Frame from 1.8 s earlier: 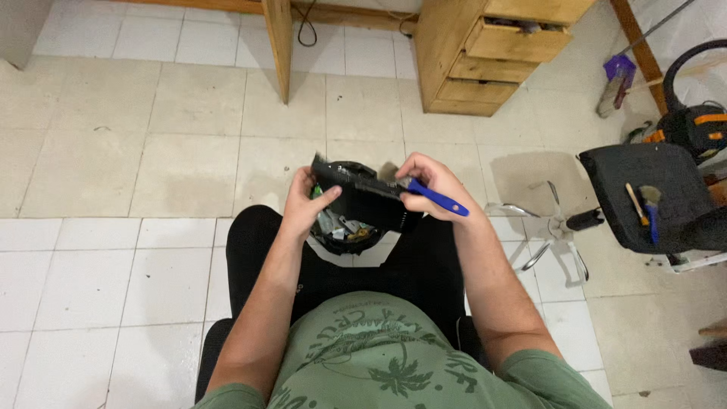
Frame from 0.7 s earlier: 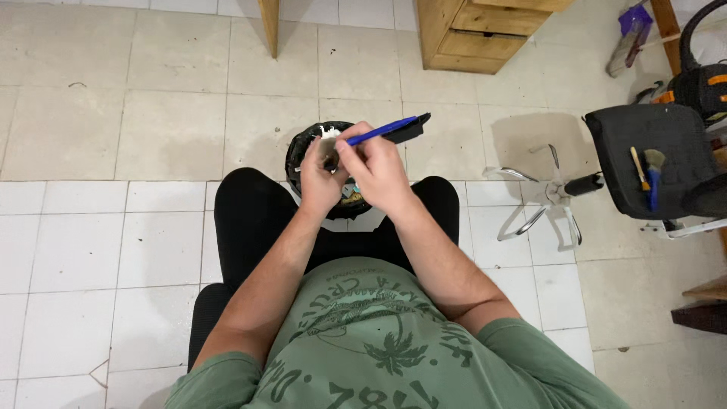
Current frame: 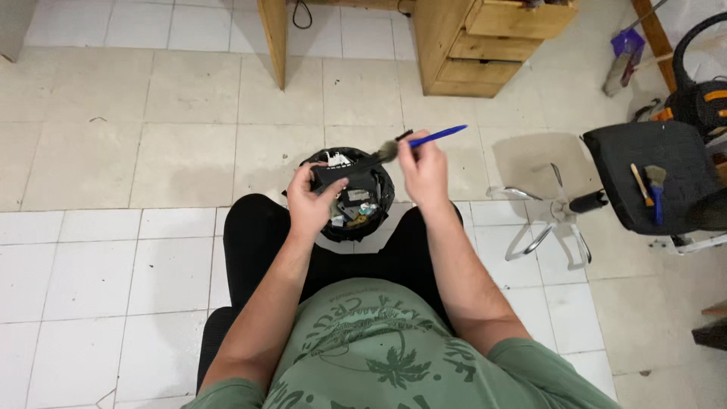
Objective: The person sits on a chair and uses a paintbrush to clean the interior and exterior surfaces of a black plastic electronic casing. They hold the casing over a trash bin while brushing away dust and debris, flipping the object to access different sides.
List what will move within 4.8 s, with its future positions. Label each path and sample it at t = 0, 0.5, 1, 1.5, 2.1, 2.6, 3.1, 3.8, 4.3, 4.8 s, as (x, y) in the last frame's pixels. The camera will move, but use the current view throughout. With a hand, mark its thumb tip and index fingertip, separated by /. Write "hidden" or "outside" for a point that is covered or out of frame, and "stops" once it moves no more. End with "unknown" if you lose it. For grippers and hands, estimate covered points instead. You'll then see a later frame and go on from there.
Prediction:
blue-handled paintbrush: (420, 141) (418, 141) (413, 136) (378, 163) (390, 162) (453, 124) (430, 124) (405, 140) (373, 171) (362, 179)
left hand: (347, 183)/(329, 169) (350, 180)/(334, 173) (353, 182)/(335, 177) (359, 183)/(341, 178) (361, 184)/(340, 187) (344, 178)/(321, 175) (341, 175)/(318, 171) (346, 173)/(325, 170) (336, 167)/(317, 164) (335, 172)/(316, 164)
right hand: (404, 142)/(402, 143) (400, 147)/(396, 149) (393, 146)/(394, 146) (357, 168)/(353, 165) (366, 167)/(364, 164) (437, 121)/(433, 123) (407, 126)/(405, 128) (380, 141)/(378, 141) (346, 163)/(346, 156) (333, 173)/(331, 168)

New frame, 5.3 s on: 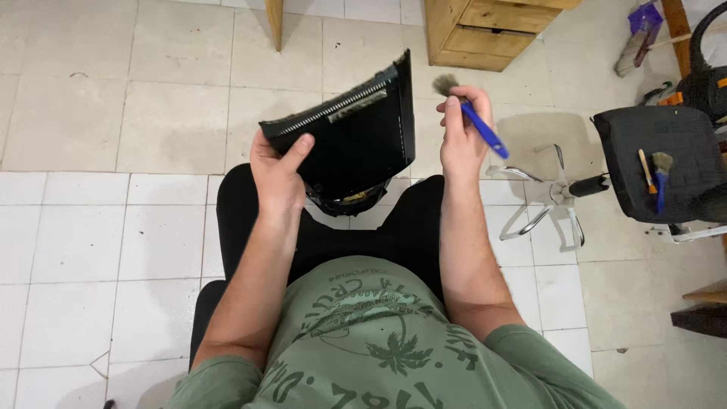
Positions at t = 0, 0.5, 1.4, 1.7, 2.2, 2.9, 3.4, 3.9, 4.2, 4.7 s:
black plastic casing: (346, 136) (344, 105) (355, 113) (353, 112) (350, 113) (338, 114) (330, 109) (328, 111) (329, 107) (342, 119)
blue-handled paintbrush: (471, 115) (478, 134) (466, 121) (427, 135) (421, 139) (476, 104) (453, 96) (454, 103) (399, 135) (395, 135)
left hand: (317, 137)/(288, 128) (258, 127)/(256, 114) (302, 136)/(285, 121) (320, 139)/(293, 125) (320, 143)/(293, 131) (289, 144)/(268, 131) (296, 140)/(270, 130) (294, 136)/(267, 126) (304, 138)/(278, 128) (318, 151)/(301, 138)
right hand: (455, 97)/(454, 91) (468, 102)/(455, 100) (460, 89)/(436, 99) (408, 105)/(385, 117) (402, 105)/(378, 123) (473, 73)/(448, 87) (448, 65)/(424, 78) (446, 73)/(425, 83) (383, 110)/(368, 125) (375, 107)/(359, 121)

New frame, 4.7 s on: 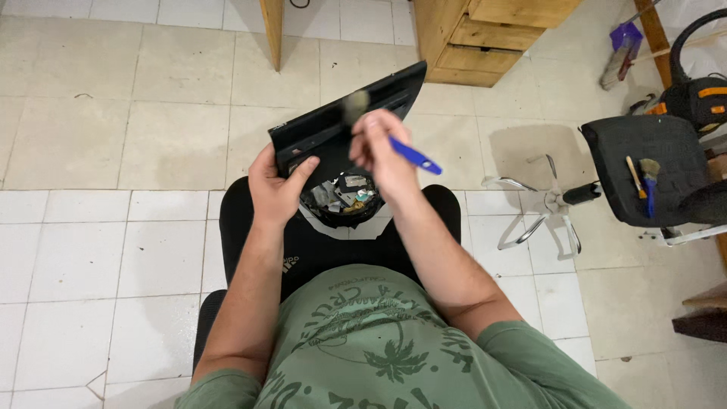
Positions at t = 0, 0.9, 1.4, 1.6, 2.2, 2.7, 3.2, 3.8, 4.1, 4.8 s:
black plastic casing: (341, 127) (329, 132) (348, 126) (358, 151) (351, 160) (355, 155) (353, 153) (348, 160) (350, 158) (344, 153)
blue-handled paintbrush: (392, 141) (477, 112) (443, 104) (406, 111) (425, 138) (402, 144) (378, 151) (423, 127) (390, 142) (423, 129)
left hand: (319, 157)/(303, 146) (286, 165)/(263, 151) (276, 165)/(261, 131) (304, 158)/(291, 125) (320, 150)/(319, 147) (327, 131)/(327, 134) (319, 126)/(321, 138) (300, 127)/(302, 135) (309, 128)/(313, 135) (294, 129)/(298, 139)
right hand: (372, 115)/(357, 128) (473, 88)/(456, 97) (404, 101)/(420, 90) (368, 127)/(386, 109) (412, 123)/(398, 100) (387, 139)/(384, 130) (360, 142)/(356, 135) (410, 113)/(402, 112) (369, 131)/(363, 128) (410, 110)/(402, 110)

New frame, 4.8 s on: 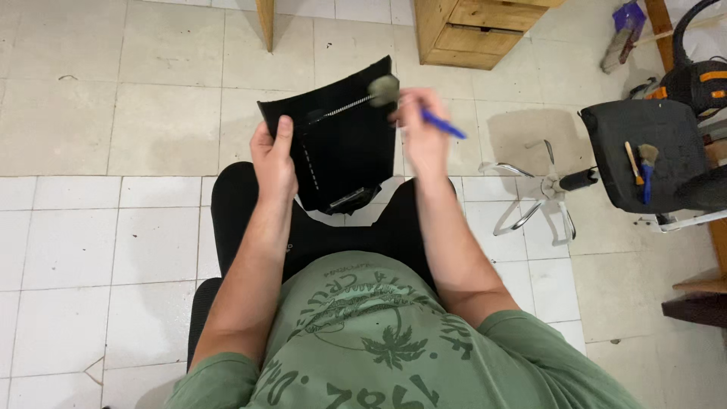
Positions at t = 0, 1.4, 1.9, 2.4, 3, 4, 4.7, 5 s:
black plastic casing: (338, 139) (380, 118) (340, 139) (339, 141) (339, 143) (355, 133) (350, 135) (337, 151)
blue-handled paintbrush: (420, 114) (369, 134) (389, 118) (396, 125) (393, 146) (363, 158) (358, 161) (382, 153)
left hand: (286, 114)/(290, 124) (347, 150)/(338, 131) (343, 152)/(330, 137) (344, 148)/(333, 132) (343, 153)/(337, 135) (347, 161)/(336, 137) (341, 164)/(329, 144) (348, 164)/(332, 146)
right hand: (407, 94)/(398, 94) (346, 129)/(337, 128) (369, 110)/(354, 119) (375, 115)/(357, 115) (380, 130)/(364, 125) (343, 149)/(337, 148) (335, 156)/(332, 156) (361, 139)/(352, 138)

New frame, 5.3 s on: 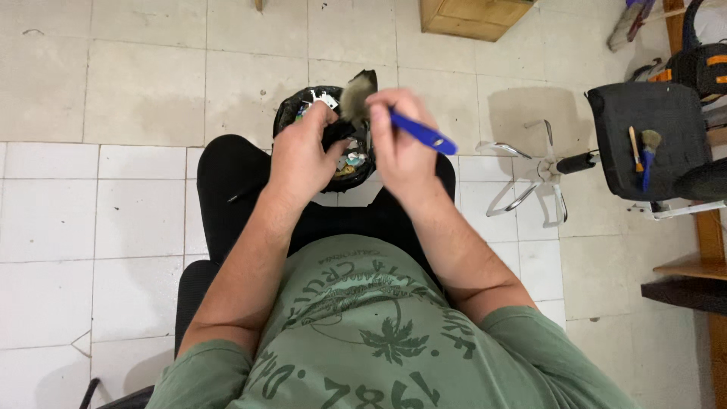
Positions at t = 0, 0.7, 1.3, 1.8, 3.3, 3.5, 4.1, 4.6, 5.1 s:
black plastic casing: (338, 128) (347, 114) (340, 124) (348, 126) (318, 124) (313, 126) (305, 128) (306, 119) (311, 129)
blue-handled paintbrush: (400, 122) (376, 146) (474, 75) (484, 72) (507, 68) (492, 80) (461, 103) (481, 106) (487, 91)
left hand: (348, 144)/(333, 122) (345, 139)/(331, 121) (335, 141)/(304, 139) (334, 144)/(306, 145) (265, 129)/(234, 109) (247, 128)/(222, 92) (223, 125)/(212, 88) (237, 123)/(219, 89) (239, 131)/(217, 101)
right hand: (371, 109)/(361, 107) (353, 131)/(343, 131) (447, 64)/(437, 72) (459, 61)/(445, 73) (501, 51)/(477, 55) (485, 63)/(460, 66) (440, 92)/(415, 103) (471, 92)/(451, 88) (468, 77)/(440, 93)

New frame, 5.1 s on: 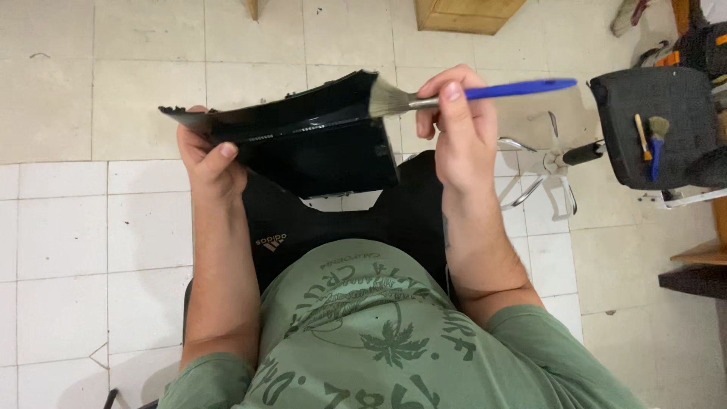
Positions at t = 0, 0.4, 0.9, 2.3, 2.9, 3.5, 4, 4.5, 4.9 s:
black plastic casing: (304, 139) (311, 127) (334, 126) (341, 104) (347, 112) (344, 110) (330, 139) (327, 92) (330, 85)
blue-handled paintbrush: (470, 93) (464, 81) (357, 130) (367, 128) (367, 121) (345, 151) (355, 130) (327, 166) (333, 168)
left hand: (232, 145)/(209, 117) (257, 131)/(226, 104) (284, 110)/(302, 128) (251, 98)/(282, 99) (264, 106)/(290, 118) (243, 115)/(301, 87) (267, 127)/(319, 95) (276, 78)/(281, 80) (234, 77)/(253, 77)
right hand: (450, 81)/(424, 98) (447, 65)/(423, 74) (333, 126)/(325, 132) (344, 123)/(332, 120) (345, 119)/(330, 117) (317, 145)/(304, 136) (330, 118)/(315, 109) (309, 162)/(304, 157) (315, 164)/(309, 157)

